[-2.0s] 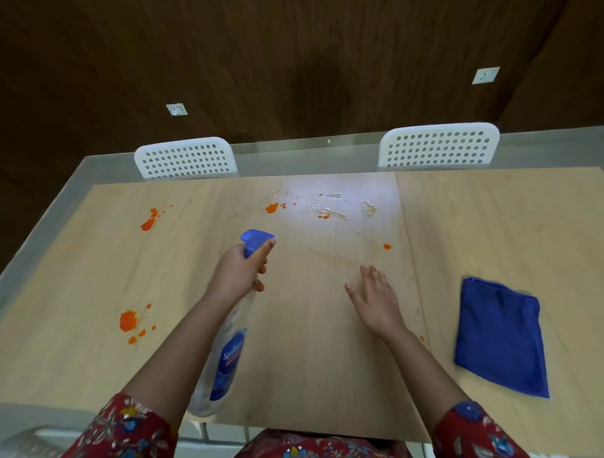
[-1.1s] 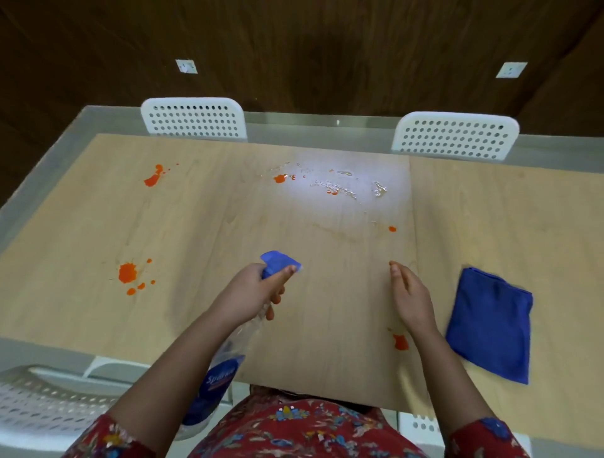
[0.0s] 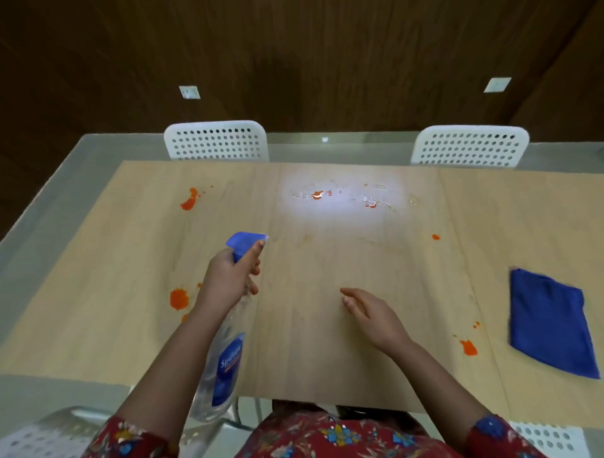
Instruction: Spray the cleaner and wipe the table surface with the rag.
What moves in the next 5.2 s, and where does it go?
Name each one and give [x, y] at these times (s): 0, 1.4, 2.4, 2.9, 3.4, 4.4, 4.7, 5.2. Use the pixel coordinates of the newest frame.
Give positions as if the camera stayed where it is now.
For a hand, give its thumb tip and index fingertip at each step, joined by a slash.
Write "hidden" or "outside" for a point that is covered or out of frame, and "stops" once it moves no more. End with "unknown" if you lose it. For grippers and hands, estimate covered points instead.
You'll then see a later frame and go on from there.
clear spray bottle with blue nozzle: [229, 329] [176, 229] stops
blue rag: [550, 321] [550, 321] [441, 242] [445, 221] [436, 203] [374, 183] [321, 219] [302, 202]
left hand: [259, 239]/[258, 263] [372, 265]/[375, 256] [330, 210]/[323, 194] [333, 211]/[325, 193] [320, 209]/[315, 194] [274, 208]/[267, 195] [270, 207]/[264, 195] [265, 206]/[262, 195]
right hand: [345, 298]/[341, 290] [486, 293]/[474, 279] [422, 235]/[422, 218] [426, 212]/[428, 199] [418, 195]/[423, 183] [357, 178]/[358, 165] [306, 227]/[294, 212] [291, 210]/[278, 203]

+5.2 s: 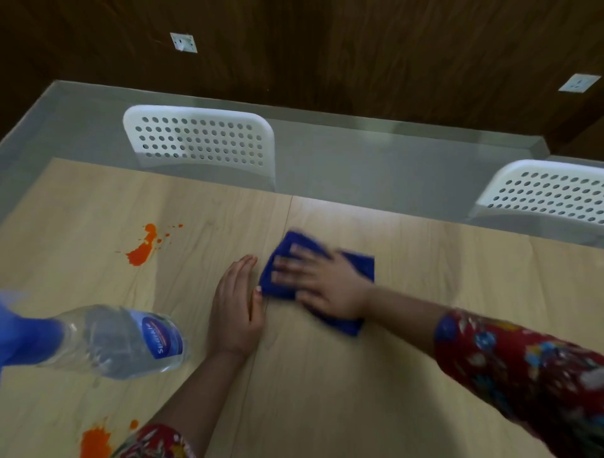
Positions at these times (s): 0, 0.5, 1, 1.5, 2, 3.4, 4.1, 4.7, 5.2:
blue rag: [317, 281] [317, 279] [310, 245] [491, 276] [564, 437] [296, 385] [349, 448] [480, 418] [561, 418]
left hand: [257, 287]/[254, 258] [257, 287]/[254, 257] [259, 289]/[258, 258] [367, 342]/[370, 302] [372, 343]/[369, 302] [225, 372]/[227, 329] [219, 373]/[223, 334] outside/[333, 395] outside/[356, 403]
right hand: [299, 291]/[278, 272] [289, 268]/[289, 243] [287, 228]/[294, 203] [461, 250]/[474, 228] [517, 395]/[529, 361] [264, 372]/[255, 330] [319, 428]/[304, 382] [436, 368]/[447, 330] [499, 366]/[501, 328]

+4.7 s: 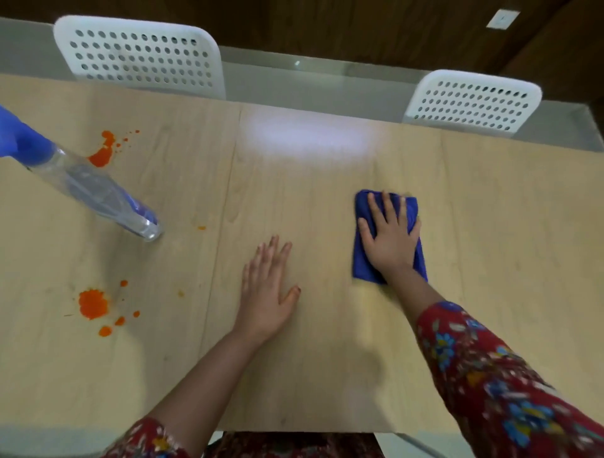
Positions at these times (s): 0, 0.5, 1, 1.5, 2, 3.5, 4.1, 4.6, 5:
blue rag: [389, 237] [435, 231] [485, 359] [458, 351] [456, 337] [479, 386] [381, 400] [247, 404] [289, 338]
left hand: [299, 283]/[285, 239] [337, 310]/[305, 249] [331, 311]/[306, 251] [327, 318]/[306, 252] [325, 320]/[308, 252] [323, 315]/[309, 251] [193, 343]/[198, 306] [178, 343]/[187, 305] [177, 342]/[186, 302]
right hand: [364, 221]/[374, 198] [409, 217]/[413, 194] [463, 334]/[476, 309] [437, 326]/[454, 299] [437, 311]/[455, 287] [452, 359]/[467, 329] [348, 380]/[361, 342] [213, 390]/[224, 346] [264, 315]/[283, 282]

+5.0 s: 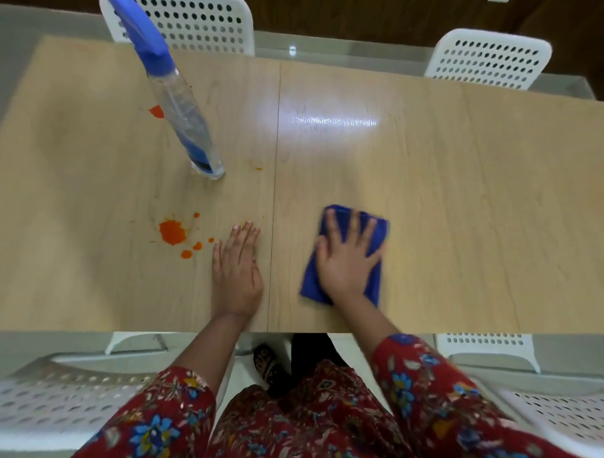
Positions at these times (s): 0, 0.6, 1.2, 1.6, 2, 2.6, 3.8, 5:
clear spray bottle with blue nozzle: [176, 98] [176, 98] [176, 98] [176, 98] [176, 98] [176, 98] [180, 94] [114, 149]
blue rag: [346, 257] [310, 227] [343, 240] [414, 180] [446, 137] [365, 120] [365, 175] [365, 175]
left hand: [250, 261]/[253, 229] [248, 259]/[249, 228] [284, 229]/[281, 202] [305, 164]/[300, 146] [301, 162]/[294, 146] [292, 159]/[289, 142] [173, 44]/[143, 26] [116, 33]/[120, 68]
right hand: [322, 239]/[335, 213] [285, 215]/[292, 188] [316, 234]/[312, 206] [396, 161]/[405, 142] [435, 112]/[448, 101] [344, 104]/[347, 86] [265, 138]/[271, 115] [265, 133]/[270, 122]

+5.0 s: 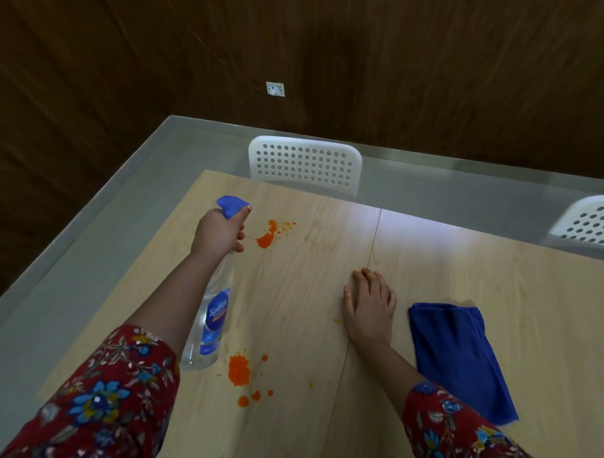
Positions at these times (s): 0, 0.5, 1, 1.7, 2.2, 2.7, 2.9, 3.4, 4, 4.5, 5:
clear spray bottle with blue nozzle: [217, 285] [178, 292] [144, 342] outside outside outside outside outside [464, 364] outside outside
left hand: [248, 203]/[242, 225] [195, 206]/[193, 228] [178, 242]/[177, 265] [230, 361]/[225, 384] [130, 360]/[137, 373] [141, 403]/[141, 428] [171, 398]/[171, 424] [213, 379]/[221, 390] [431, 351]/[403, 302] [431, 370]/[429, 364] [495, 387]/[485, 379]
right hand: [350, 288]/[358, 272] [350, 289]/[358, 274] [349, 290]/[356, 274] [335, 327]/[347, 303] [326, 382]/[339, 343] [325, 385]/[338, 344] [324, 385]/[337, 344] [320, 397]/[318, 367] [419, 416]/[456, 367] [576, 368]/outside [524, 401]/[518, 389]

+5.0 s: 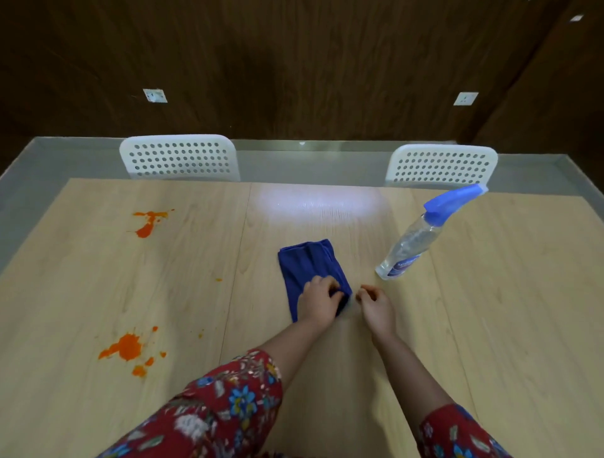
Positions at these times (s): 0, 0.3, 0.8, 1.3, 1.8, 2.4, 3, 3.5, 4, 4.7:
blue rag: [312, 277] [284, 269] [304, 270] [320, 255] [284, 328] [245, 280] [237, 237] [240, 237] [238, 233] [240, 203]
left hand: [339, 288]/[335, 286] [268, 262]/[284, 254] [249, 284]/[254, 293] [275, 235]/[298, 249] [264, 284]/[267, 280] [217, 253]/[218, 255] [254, 228]/[249, 209] [212, 257]/[218, 250] [220, 253]/[220, 248] [252, 196]/[253, 180]
right hand: [361, 293]/[360, 287] [337, 270]/[329, 263] [340, 237]/[331, 235] [353, 214]/[330, 217] [296, 298]/[299, 294] [290, 264]/[280, 263] [295, 223]/[300, 212] [291, 222]/[295, 212] [247, 255]/[250, 254] [281, 219]/[290, 209]

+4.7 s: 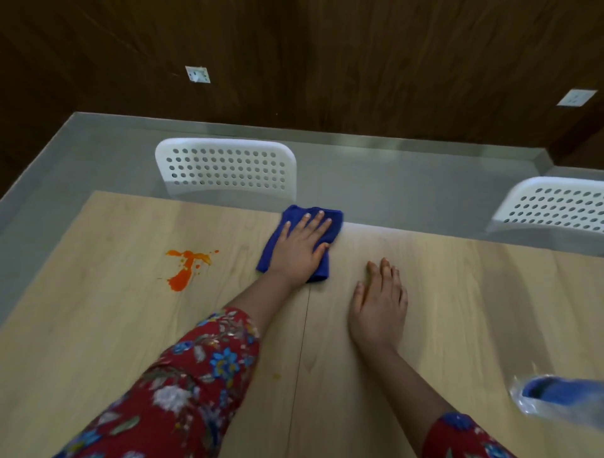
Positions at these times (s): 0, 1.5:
blue rag: [300, 243] [77, 262]
left hand: [321, 241]/[323, 216] [102, 252]/[95, 233]
right hand: [363, 284]/[373, 265] [258, 248]/[269, 229]

